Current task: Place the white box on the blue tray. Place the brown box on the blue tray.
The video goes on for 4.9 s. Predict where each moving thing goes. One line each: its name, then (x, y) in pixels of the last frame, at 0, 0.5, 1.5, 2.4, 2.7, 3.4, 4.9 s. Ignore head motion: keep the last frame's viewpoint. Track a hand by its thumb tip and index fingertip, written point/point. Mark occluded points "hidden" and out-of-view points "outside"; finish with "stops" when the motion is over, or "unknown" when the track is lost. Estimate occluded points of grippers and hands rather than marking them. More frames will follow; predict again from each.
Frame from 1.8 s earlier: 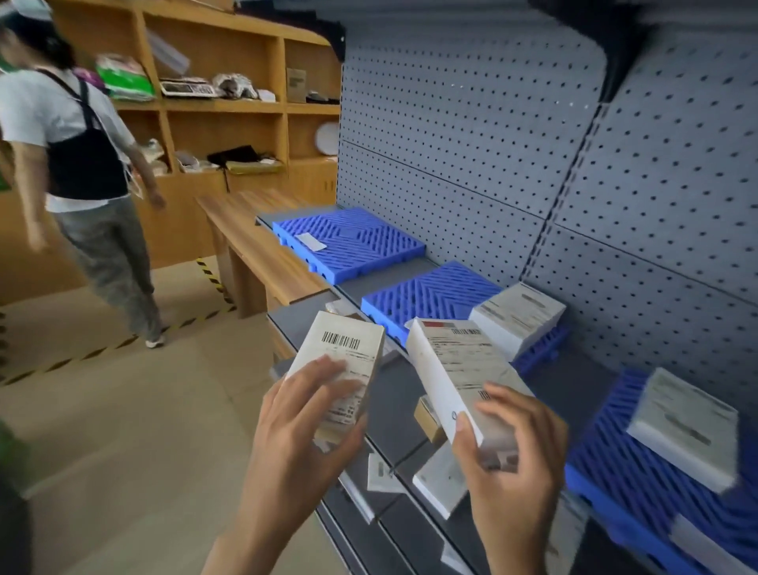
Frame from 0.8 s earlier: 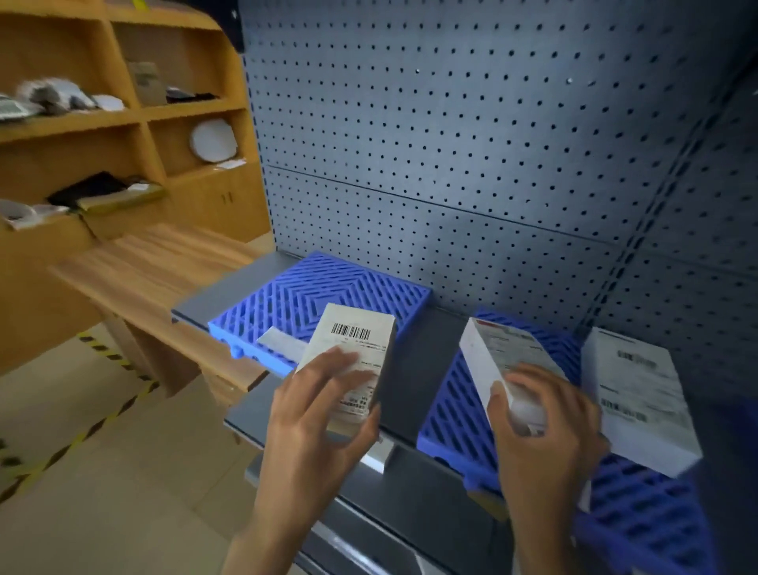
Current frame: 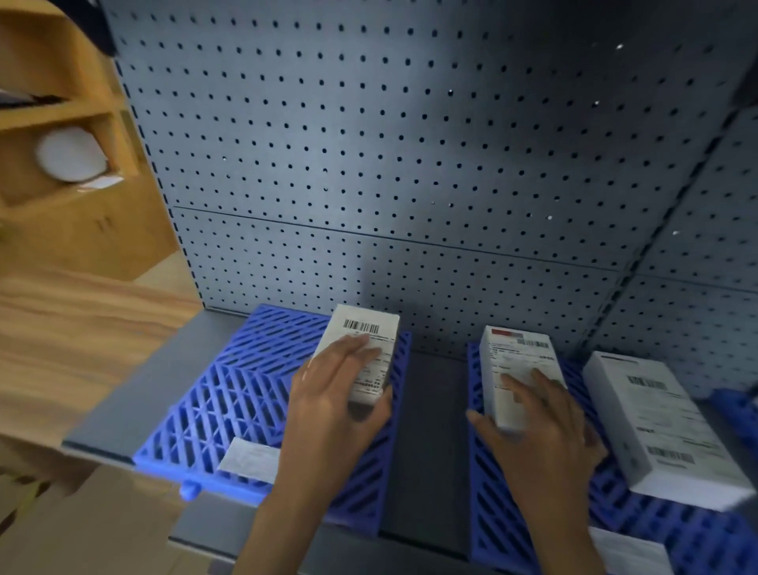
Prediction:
brown box with white label: (358, 353) (359, 330) (358, 342) stops
white box with red mark: (521, 373) (514, 408) stops
brown box with white label: (294, 448) (294, 448) (294, 448) (294, 448) (298, 441) (265, 502) outside
white box with red mark: (376, 496) (376, 496) (376, 496) (376, 496) (376, 496) (370, 477) outside
left hand: (385, 392)/(374, 352) (383, 359)/(380, 329) (235, 554)/(251, 498) (280, 510)/(287, 471) (310, 468)/(307, 438) (261, 554)/(264, 510) outside
right hand: (467, 424)/(504, 390) (467, 432)/(468, 415) outside/(340, 545) outside outside (337, 512)/(357, 482) outside

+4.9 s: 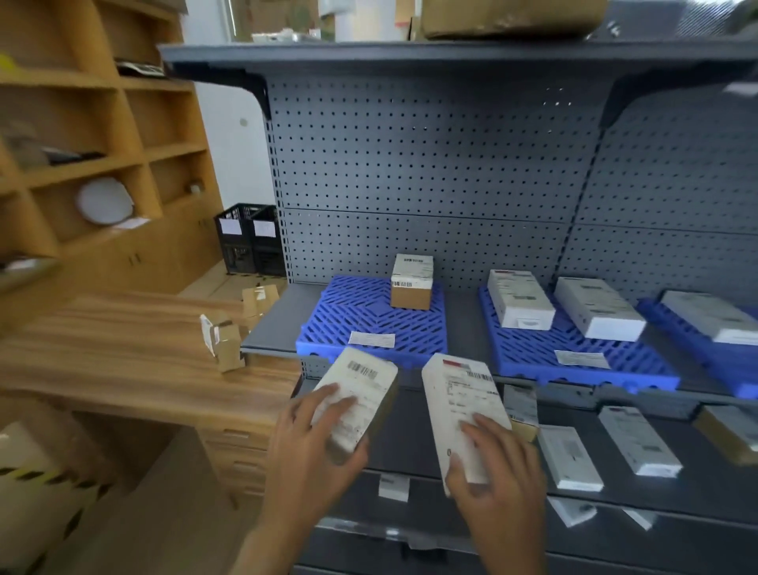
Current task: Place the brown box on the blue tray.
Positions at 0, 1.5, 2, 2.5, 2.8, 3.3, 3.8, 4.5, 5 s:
brown box with white label: (356, 397) (351, 269) (351, 275) stops
white box with red mark: (465, 415) (493, 290) (527, 277) (524, 273) (525, 280) stops
left hand: (366, 444)/(354, 402) (381, 292)/(370, 267) (446, 318)/(447, 301) (459, 318)/(454, 313) (479, 325)/(473, 319) (509, 407)/(507, 396) (543, 479)/(541, 457) (551, 466)/(546, 435) (535, 433)/(528, 409)
right hand: (454, 463)/(459, 430) (481, 312)/(489, 295) (518, 297)/(524, 279) (505, 290)/(518, 273) (530, 311)/(534, 287) (600, 420)/(600, 392) (641, 513)/(636, 481) (650, 479)/(637, 461) (609, 495)/(605, 465)

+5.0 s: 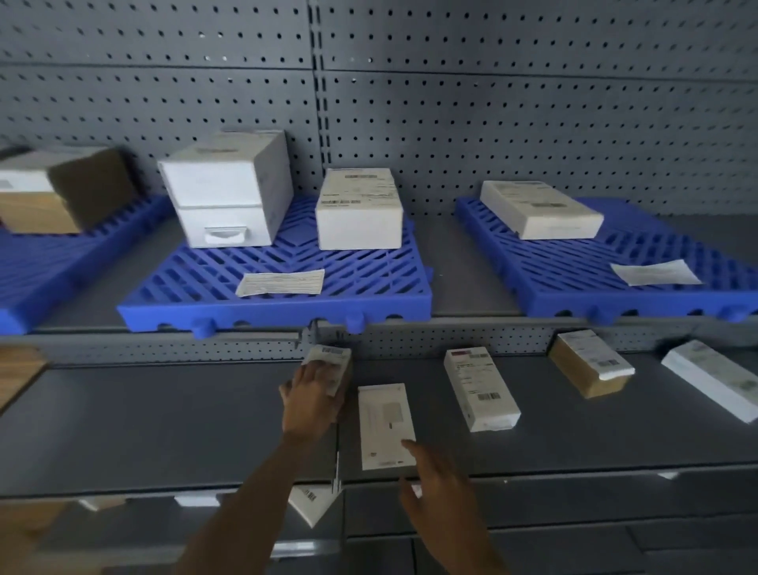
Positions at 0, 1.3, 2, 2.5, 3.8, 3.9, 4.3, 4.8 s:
brown box with white label: (327, 370) (269, 485) (476, 425) (519, 198) (521, 140) (518, 143) (510, 157) (513, 149)
flat white box: (386, 424) (432, 463) (719, 443) (725, 233) (644, 201) (632, 204) (612, 227) (616, 211)
left hand: (339, 401)/(335, 370) (304, 564)/(282, 517) outside/(586, 517) (591, 261)/(594, 201) (571, 173)/(563, 137) (565, 177)/(558, 139) (558, 190)/(547, 154) (567, 176)/(547, 154)
right hand: (399, 479)/(402, 436) (418, 550)/(427, 485) outside outside (693, 168)/(687, 150) (703, 166)/(696, 151) (657, 209)/(658, 198) (651, 191)/(638, 195)

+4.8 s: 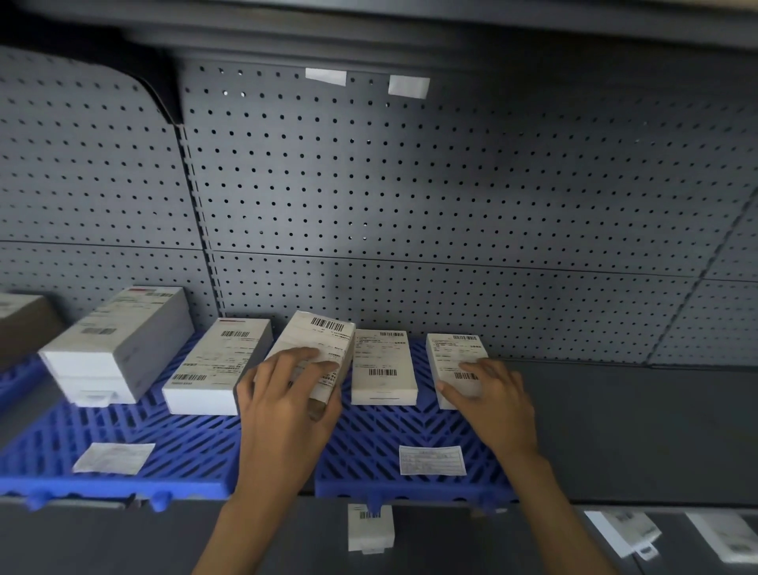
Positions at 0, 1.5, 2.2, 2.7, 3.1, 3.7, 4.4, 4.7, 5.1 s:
brown box with white label: (311, 357) outside outside outside outside outside stops
left hand: (336, 392)/(328, 370) outside outside outside outside outside outside outside outside
right hand: (439, 384)/(460, 367) outside outside outside outside outside outside outside outside

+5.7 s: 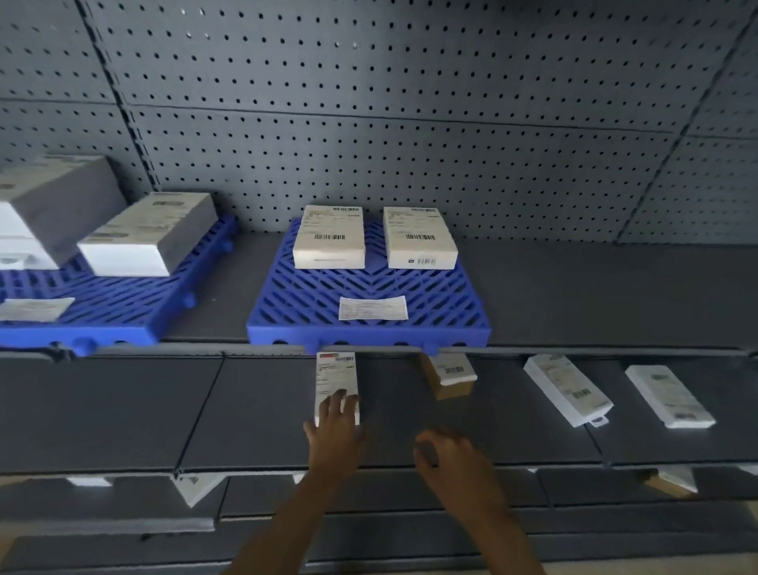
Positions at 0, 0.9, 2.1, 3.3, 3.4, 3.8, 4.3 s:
white box with red mark: (336, 387) (324, 401) (317, 413) (52, 542) (9, 495) outside (121, 197)
brown box with white label: (448, 373) (445, 365) (433, 395) outside outside (139, 411) (148, 334)
left hand: (365, 427)/(356, 396) (348, 437)/(345, 412) (338, 460)/(337, 427) outside outside outside (123, 222)/(126, 193)
right hand: (416, 448)/(416, 446) (434, 391)/(438, 368) (421, 425)/(427, 404) outside outside (117, 441)/(120, 405) (128, 359)/(127, 329)

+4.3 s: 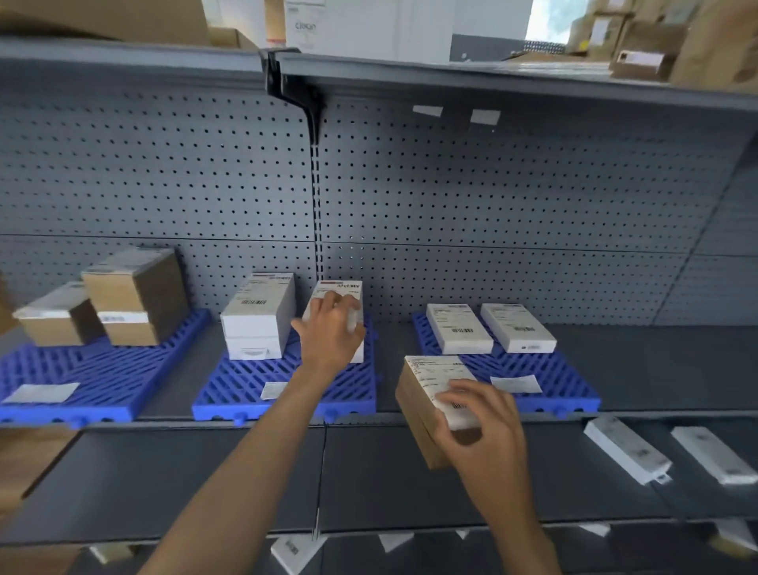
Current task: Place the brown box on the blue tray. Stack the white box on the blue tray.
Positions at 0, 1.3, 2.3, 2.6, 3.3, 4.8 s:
brown box with white label: (437, 407) (98, 416) outside (4, 268) outside hidden
left hand: (356, 329)/(356, 309) outside outside outside outside outside/(435, 561)
right hand: (436, 422)/(440, 404) (108, 428)/(113, 414) outside outside/(6, 270) outside/(6, 345) outside

